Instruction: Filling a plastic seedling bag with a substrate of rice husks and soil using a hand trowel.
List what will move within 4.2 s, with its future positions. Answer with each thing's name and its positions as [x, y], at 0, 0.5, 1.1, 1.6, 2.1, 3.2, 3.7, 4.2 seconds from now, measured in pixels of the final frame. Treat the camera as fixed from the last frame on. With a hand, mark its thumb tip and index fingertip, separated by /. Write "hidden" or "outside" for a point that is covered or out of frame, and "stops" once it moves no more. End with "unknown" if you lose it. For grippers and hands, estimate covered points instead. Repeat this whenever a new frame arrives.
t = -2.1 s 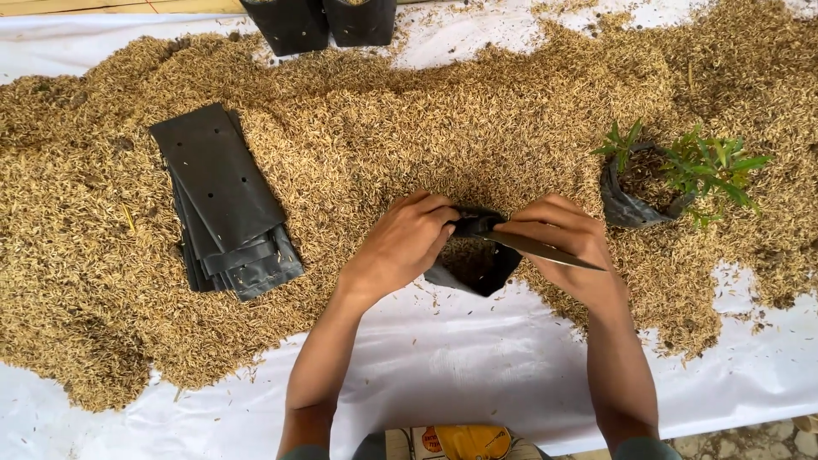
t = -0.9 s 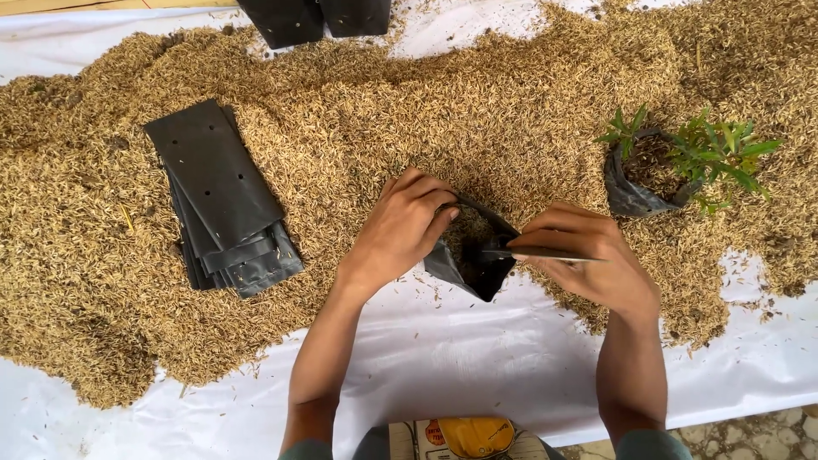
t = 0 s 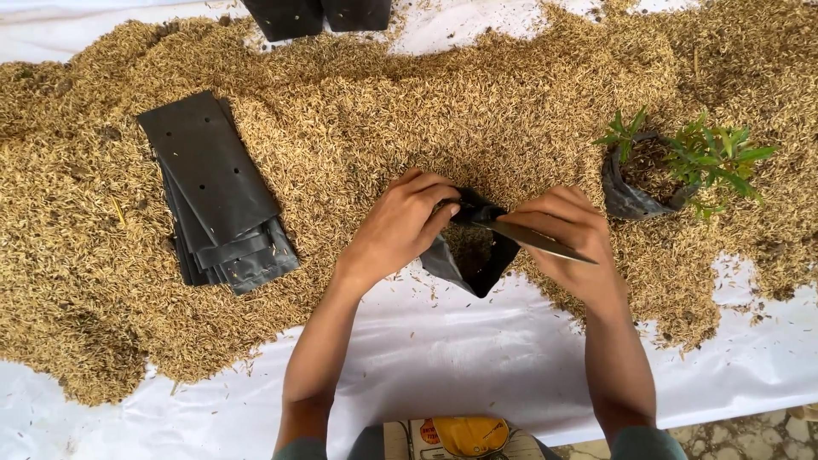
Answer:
black hand trowel: [524, 235] [532, 229] [508, 222] [648, 189] [604, 117] [560, 186] [582, 185] [605, 188]
open black plastic seedling bag: [469, 247] [462, 238] [456, 224] [458, 231] stops
left hand: [449, 209]/[457, 198] [442, 288]/[418, 185] [461, 263]/[416, 183] [464, 260]/[422, 182] [462, 261]/[421, 184] [461, 267]/[419, 186] [458, 266]/[420, 190] [452, 255]/[416, 185]
right hand: [507, 228]/[501, 224] [513, 226]/[513, 222] [484, 225]/[478, 223] [573, 204]/[585, 178] [606, 158]/[620, 147] [574, 219]/[585, 208] [592, 205]/[596, 202] [630, 216]/[624, 206]

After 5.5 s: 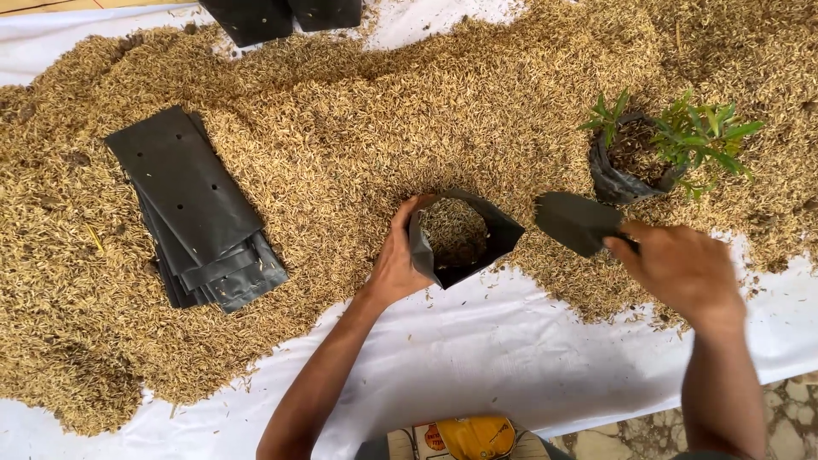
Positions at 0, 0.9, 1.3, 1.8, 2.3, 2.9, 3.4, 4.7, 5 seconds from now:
black hand trowel: [594, 227] [597, 189] [524, 241] [604, 209] [543, 183] [592, 180] [542, 231] [534, 225] [534, 235]
left hand: [462, 271]/[416, 198] [440, 250]/[411, 196] [463, 275]/[415, 196] [459, 275]/[415, 197] [440, 257]/[415, 201] [462, 279]/[416, 195] [459, 265]/[412, 196] [395, 226]/[437, 167] [453, 203]/[440, 158]
right hand: [617, 237]/[633, 234] [637, 209]/[626, 198] [561, 241]/[560, 245] [652, 220]/[641, 207] [548, 199]/[561, 196] [620, 198]/[623, 184] [589, 233]/[579, 216] [513, 226]/[515, 231] [509, 224]/[499, 228]

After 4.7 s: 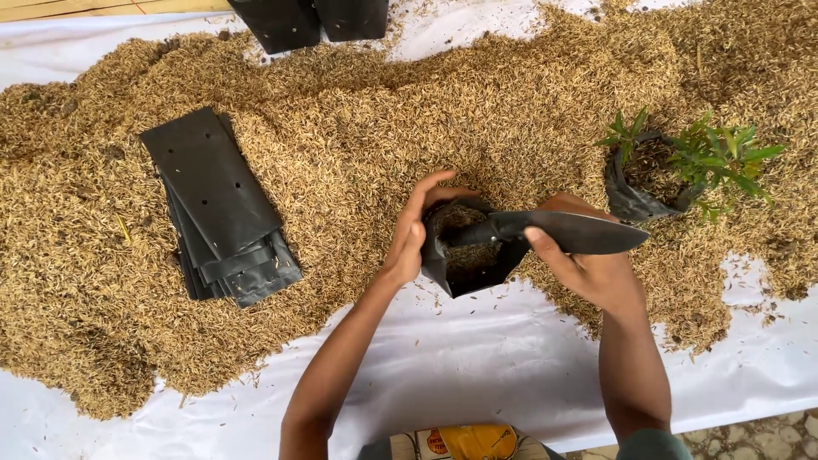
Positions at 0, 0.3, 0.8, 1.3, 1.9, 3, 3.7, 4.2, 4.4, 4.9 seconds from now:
black hand trowel: [550, 231] [550, 240] [533, 247] [541, 248] [546, 268] [515, 257] [520, 266] [537, 254] [536, 273] [549, 279]
left hand: [414, 224]/[456, 171] [471, 206]/[460, 163] [441, 221]/[453, 193] [451, 205]/[460, 199] [434, 212]/[450, 203] [427, 212]/[445, 167] [429, 210]/[446, 185] [428, 218]/[447, 196] [428, 219]/[451, 204] [437, 269]/[439, 269]
right hand: [529, 231]/[530, 237] [525, 228]/[515, 233] [515, 242]/[508, 247] [535, 252]/[530, 246] [530, 266]/[522, 264] [501, 251]/[492, 237] [502, 260]/[495, 250] [520, 255]/[511, 249] [513, 269]/[504, 268] [528, 277]/[517, 276]

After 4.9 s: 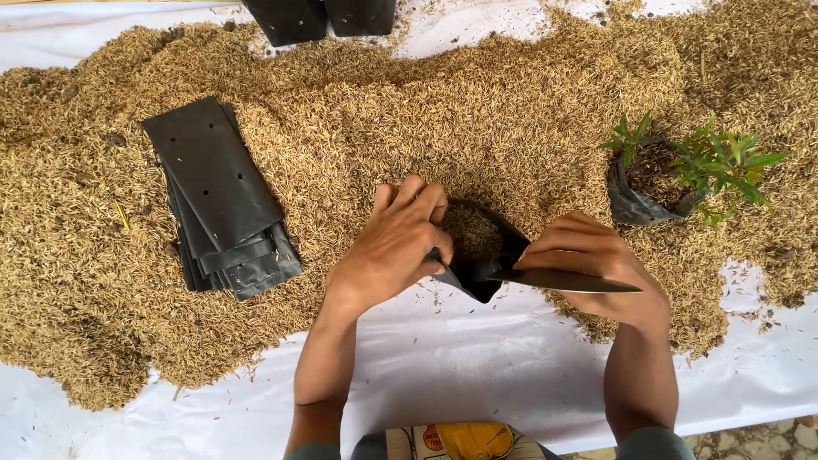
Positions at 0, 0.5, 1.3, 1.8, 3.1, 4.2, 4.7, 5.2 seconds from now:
black hand trowel: [552, 279] [561, 252] [530, 250] [550, 247] [563, 197] [541, 231] [612, 233] [553, 200]
open black plastic seedling bag: [476, 249] [476, 242] [468, 251] [470, 247] [472, 238] stops
left hand: [439, 267]/[441, 266] [432, 274]/[430, 264] [450, 277]/[448, 205] [422, 233]/[427, 155] [470, 279]/[434, 191] [463, 278]/[426, 190] [458, 268]/[427, 189] [456, 268]/[430, 196]
right hand: [531, 276]/[521, 275] [552, 248]/[544, 242] [518, 245]/[508, 232] [518, 244]/[517, 237] [577, 220]/[585, 211] [579, 240]/[586, 210] [638, 228]/[682, 247] [567, 221]/[576, 214]

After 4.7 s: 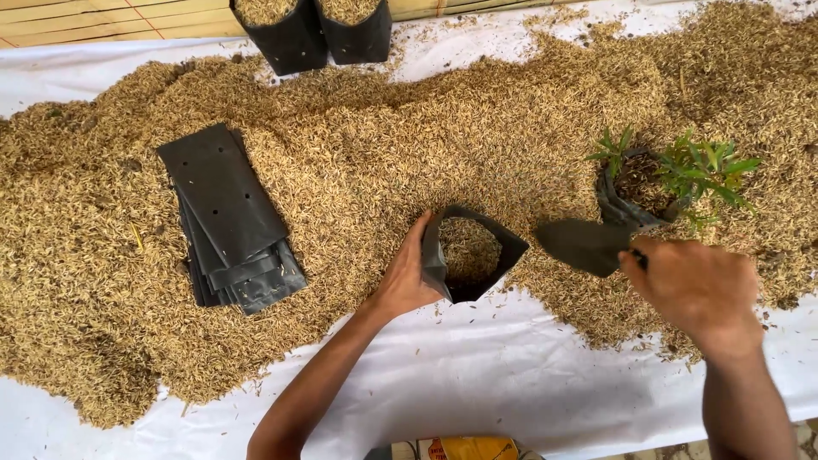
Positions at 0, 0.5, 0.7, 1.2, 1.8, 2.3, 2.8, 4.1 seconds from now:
black hand trowel: [603, 248] [547, 218] [576, 213] [550, 242] [650, 236] [536, 254] [528, 250] [555, 249]
left hand: [457, 286]/[425, 211] [455, 286]/[428, 217] [459, 285]/[422, 214] [463, 293]/[426, 212] [462, 287]/[429, 217] [463, 299]/[434, 218] [444, 233]/[470, 178] [434, 221]/[453, 195]
right hand: [627, 243]/[671, 260] [561, 238]/[570, 231] [602, 216]/[613, 218] [588, 232]/[595, 224] [586, 238]/[617, 206] [507, 252]/[496, 255] [510, 234]/[503, 233] [533, 241]/[527, 241]

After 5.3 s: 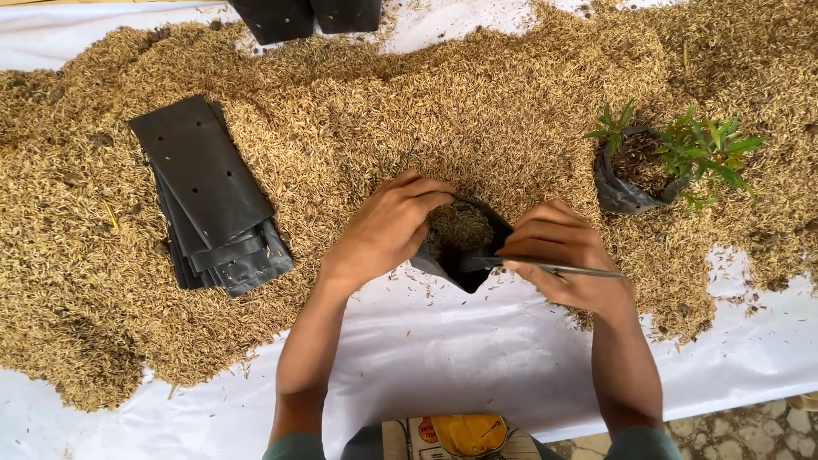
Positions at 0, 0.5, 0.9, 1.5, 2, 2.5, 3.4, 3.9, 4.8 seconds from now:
black hand trowel: [537, 266] [518, 247] [538, 257] [567, 243] [555, 227] [481, 219] [577, 21] [531, 27] [485, 31]
left hand: [413, 223]/[448, 205] [426, 217]/[447, 202] [439, 219]/[446, 211] [448, 278]/[430, 256] [449, 228]/[442, 199] [442, 228]/[440, 199] [447, 228]/[438, 195] stops
right hand: [503, 261]/[501, 259] [498, 240]/[488, 229] [513, 254]/[506, 251] [540, 240]/[541, 237] [537, 223]/[534, 222] [484, 223]/[479, 205] [608, 61]/[608, 4] [560, 40]/[560, 19] [525, 43]/[517, 36]

